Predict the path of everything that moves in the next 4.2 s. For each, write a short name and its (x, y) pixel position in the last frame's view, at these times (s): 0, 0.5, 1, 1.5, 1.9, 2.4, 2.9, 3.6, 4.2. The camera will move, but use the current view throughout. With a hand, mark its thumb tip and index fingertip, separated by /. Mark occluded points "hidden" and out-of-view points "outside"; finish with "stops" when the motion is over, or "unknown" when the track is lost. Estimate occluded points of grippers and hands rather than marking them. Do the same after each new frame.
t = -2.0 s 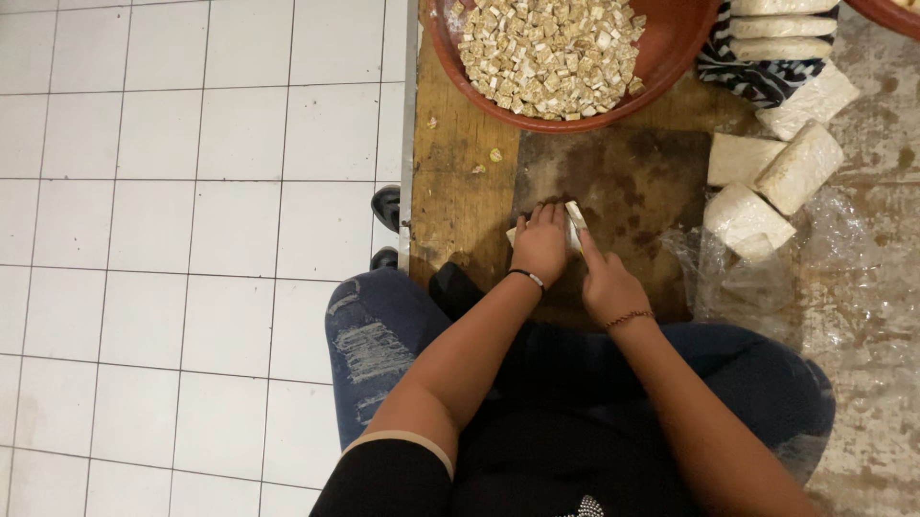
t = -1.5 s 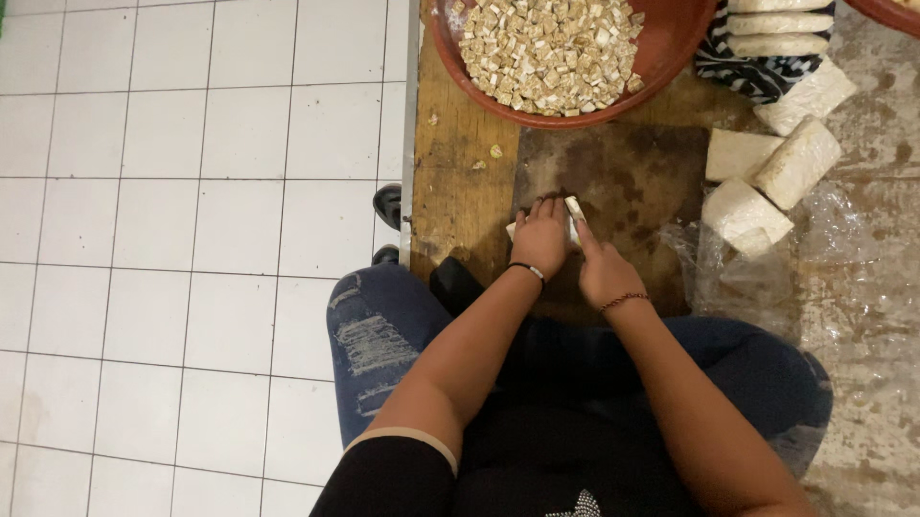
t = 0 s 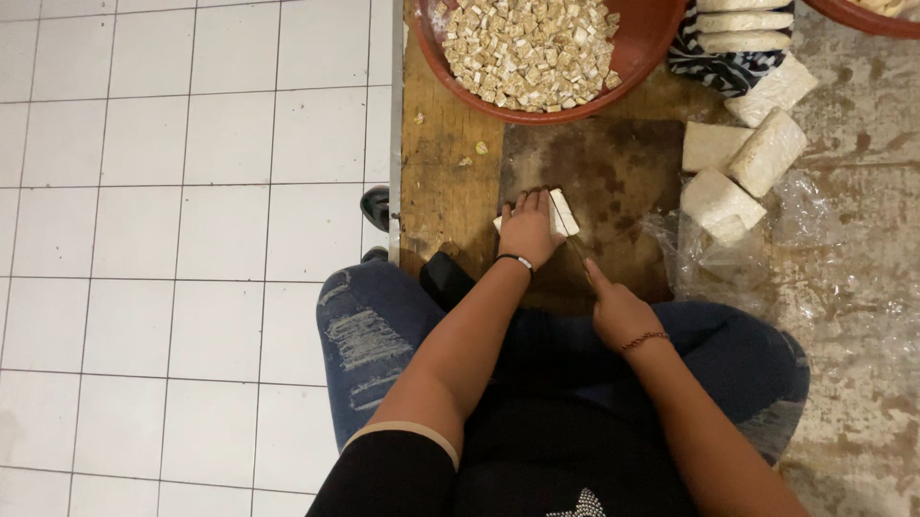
yellow-handled knife: (566, 231) (593, 244) (577, 214) (565, 217) (565, 217) (563, 216) (568, 224) stops
right hand: (603, 301)/(591, 262) (613, 291)/(608, 251) (590, 261)/(590, 222) (579, 259)/(573, 218) (581, 260)/(574, 222) (580, 247)/(568, 214) (588, 259)/(575, 227) (594, 276)/(584, 242) (597, 284)/(586, 249)

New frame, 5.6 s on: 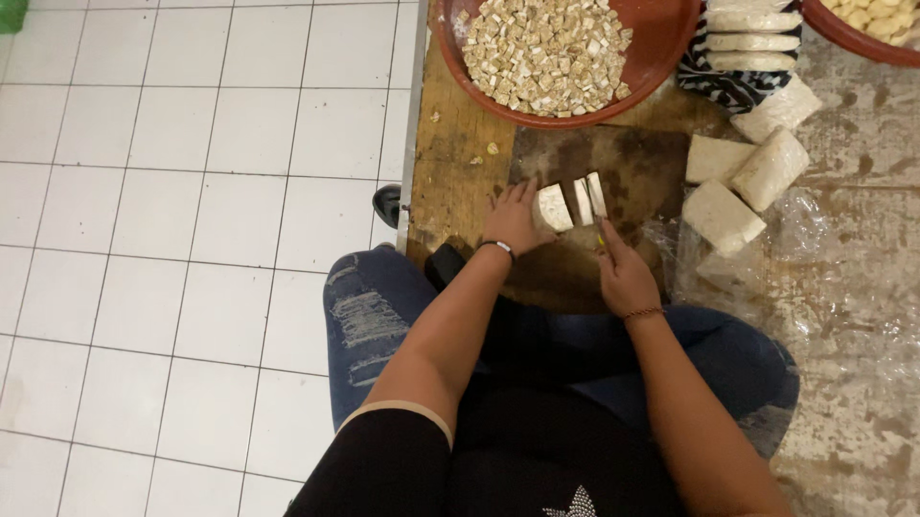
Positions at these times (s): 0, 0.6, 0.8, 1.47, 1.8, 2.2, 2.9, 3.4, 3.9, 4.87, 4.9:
yellow-handled knife: (595, 217) (568, 222) (566, 225) (566, 223) (567, 225) (566, 223) (568, 228) (571, 240) (575, 246) (589, 236) (585, 235)
left hand: (552, 240)/(533, 178) (561, 245)/(542, 189) (557, 238)/(544, 191) (556, 244)/(547, 192) (555, 238)/(547, 194) (553, 236)/(548, 196) (549, 232)/(547, 193) (555, 227)/(549, 190) (552, 233)/(547, 187) (541, 243)/(521, 185) (539, 244)/(519, 186)
right hand: (604, 256)/(606, 218) (578, 258)/(575, 218) (581, 263)/(573, 223) (578, 263)/(573, 224) (579, 265)/(573, 226) (579, 260)/(572, 223) (581, 264)/(575, 226) (591, 277)/(582, 243) (597, 292)/(591, 256) (599, 270)/(601, 235) (597, 270)/(599, 236)

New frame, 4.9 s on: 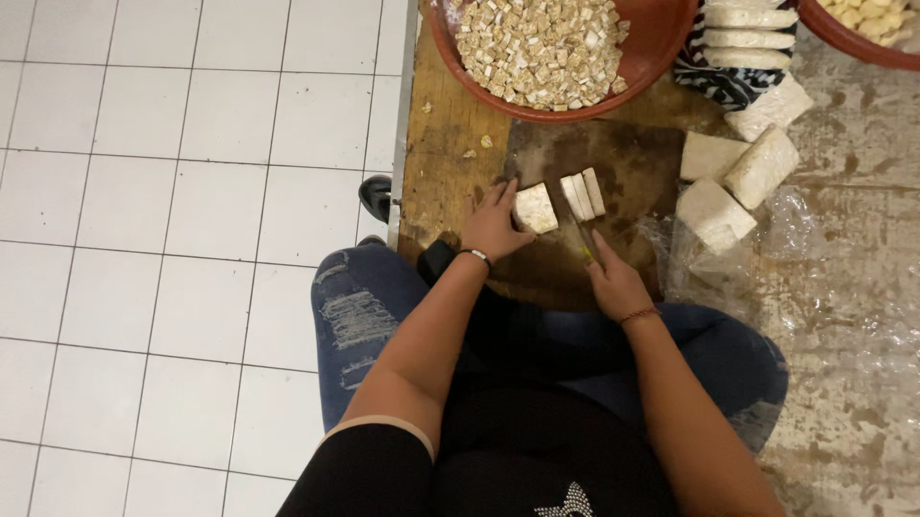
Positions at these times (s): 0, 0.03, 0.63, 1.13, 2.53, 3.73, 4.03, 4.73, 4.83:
yellow-handled knife: (581, 231) (576, 230) (556, 223) (552, 220) (549, 218) (558, 244) (563, 247) (561, 239) (558, 237)
left hand: (533, 238)/(512, 178) (531, 239)/(511, 180) (540, 241)/(526, 184) (544, 238)/(532, 188) (541, 229)/(532, 199) (538, 230)/(528, 189) (541, 232)/(536, 182) (523, 214)/(504, 173) (499, 210)/(489, 186)
right hand: (590, 265)/(592, 230) (589, 265)/(590, 231) (567, 259)/(563, 221) (565, 258)/(558, 221) (563, 248)/(557, 212) (578, 284)/(570, 251) (584, 290)/(579, 255) (579, 280)/(574, 245) (577, 277)/(573, 242)

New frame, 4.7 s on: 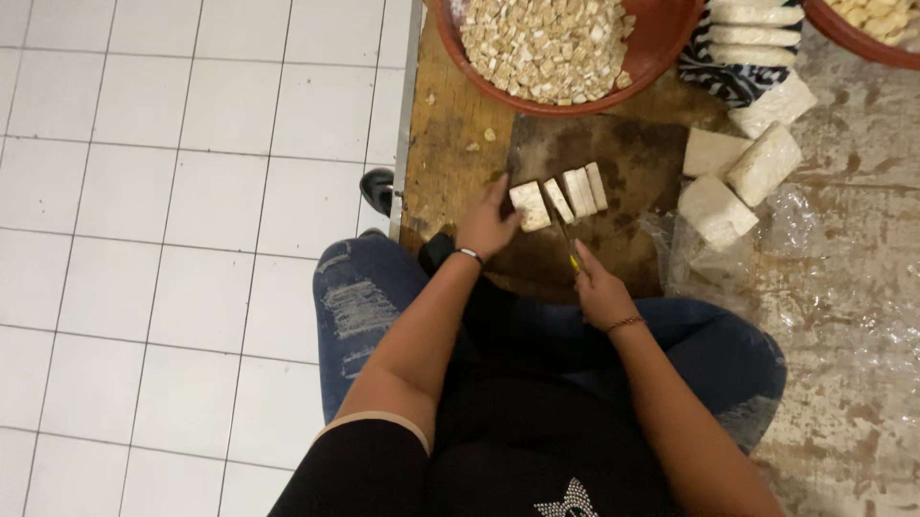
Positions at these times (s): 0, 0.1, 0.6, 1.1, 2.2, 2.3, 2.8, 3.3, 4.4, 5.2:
yellow-handled knife: (562, 234) (559, 232) (560, 229) (547, 221) (544, 218) (543, 216) (544, 219) (551, 234) (558, 248) (556, 236)
left hand: (525, 209)/(507, 168) (501, 204)/(491, 181) (534, 199)/(522, 181) (532, 208)/(529, 185) (532, 211)/(527, 191) (534, 214)/(527, 189) (539, 234)/(521, 185) stops
right hand: (579, 276)/(575, 240) (577, 273)/(574, 237) (572, 265)/(571, 231) (560, 257)/(554, 219) (558, 251)/(551, 216) (558, 249)/(551, 212) (560, 256)/(551, 217) (569, 271)/(562, 236) (582, 295)/(573, 260) (575, 282)/(568, 248)

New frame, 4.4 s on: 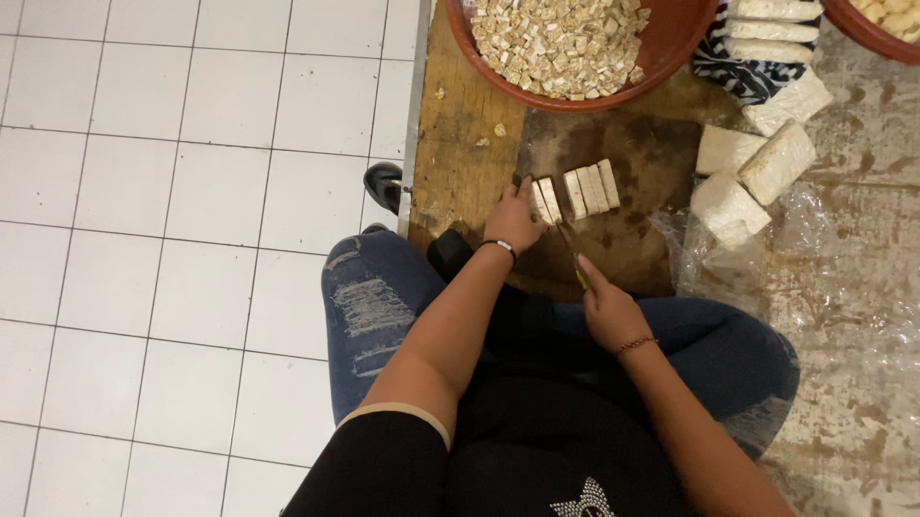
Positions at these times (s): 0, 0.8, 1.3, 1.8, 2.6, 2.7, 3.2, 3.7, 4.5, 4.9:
yellow-handled knife: (566, 246) (564, 233) (557, 224) (565, 238) (548, 213) stops
left hand: (544, 227)/(525, 174) (543, 226)/(526, 175) (543, 227)/(525, 174) (547, 226)/(528, 169) (538, 206)/(528, 182) stops
right hand: (590, 293)/(581, 257) (583, 280)/(576, 246) (571, 263)/(566, 228) (589, 284)/(581, 251) (564, 256)/(557, 217) stops

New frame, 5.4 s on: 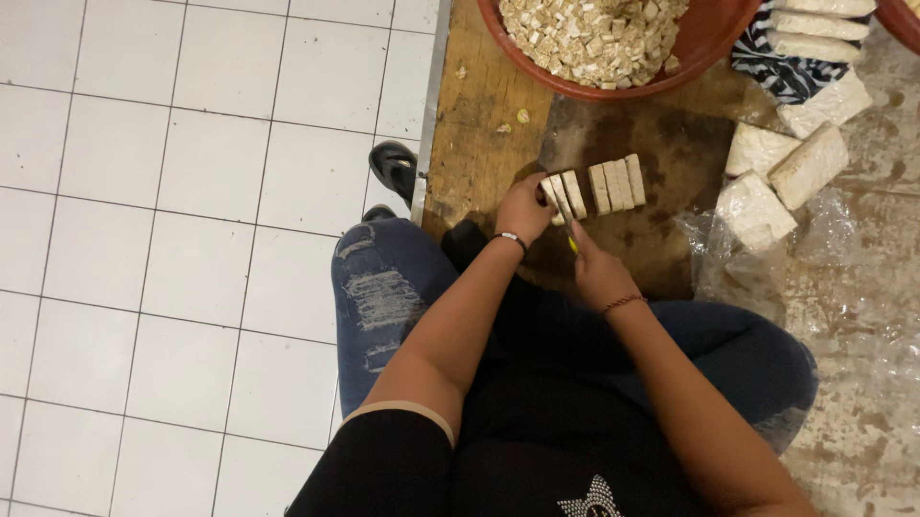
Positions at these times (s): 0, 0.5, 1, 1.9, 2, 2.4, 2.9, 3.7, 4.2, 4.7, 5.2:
yellow-handled knife: (563, 215) (566, 234) (577, 251) (673, 174) (658, 170) (657, 170) (651, 168) (659, 164) (613, 185) (574, 198) (570, 211)
white tempeh block: (551, 200) (550, 200) (548, 199) (544, 175) (552, 162) (558, 144) (566, 122) stops
tempeh slice: (635, 180) (635, 180) (635, 180) (635, 180) (635, 180) (635, 180) (635, 180) (605, 184) (551, 207) (553, 192) (559, 187)
tempeh slice: (624, 184) (624, 184) (624, 184) (624, 184) (624, 184) (624, 184) (627, 148) (638, 135) stops
tempeh slice: (612, 185) (612, 185) (612, 185) (612, 185) (612, 185) (613, 184) (611, 141) (623, 132) stops
tempeh slice: (599, 190) (599, 190) (599, 190) (599, 190) (599, 190) (601, 184) (595, 147) stops
tempeh slice: (574, 194) (574, 194) (574, 194) (564, 175) (571, 162) (609, 133) (595, 122) (602, 118) stops
tempeh slice: (561, 195) (561, 195) (561, 195) (546, 179) (551, 168) (582, 139) (569, 126) (581, 127) stops
left hand: (556, 208)/(547, 174) (551, 205)/(542, 174) (552, 195)/(547, 174) (561, 202)/(567, 166) (560, 192)/(574, 155) (573, 178)/(598, 138) (569, 161)/(611, 141) (560, 198)/(580, 172) (535, 219)/(538, 194) (543, 201)/(540, 182) (547, 196)/(547, 186)
right hand: (580, 256)/(574, 220) (579, 274)/(575, 237) (593, 296)/(591, 257) (656, 208)/(680, 166) (646, 205)/(667, 165) (643, 206)/(664, 172) (640, 207)/(653, 173) (648, 201)/(660, 174) (619, 220)/(623, 182) (589, 237)/(578, 201) (587, 246)/(578, 207)

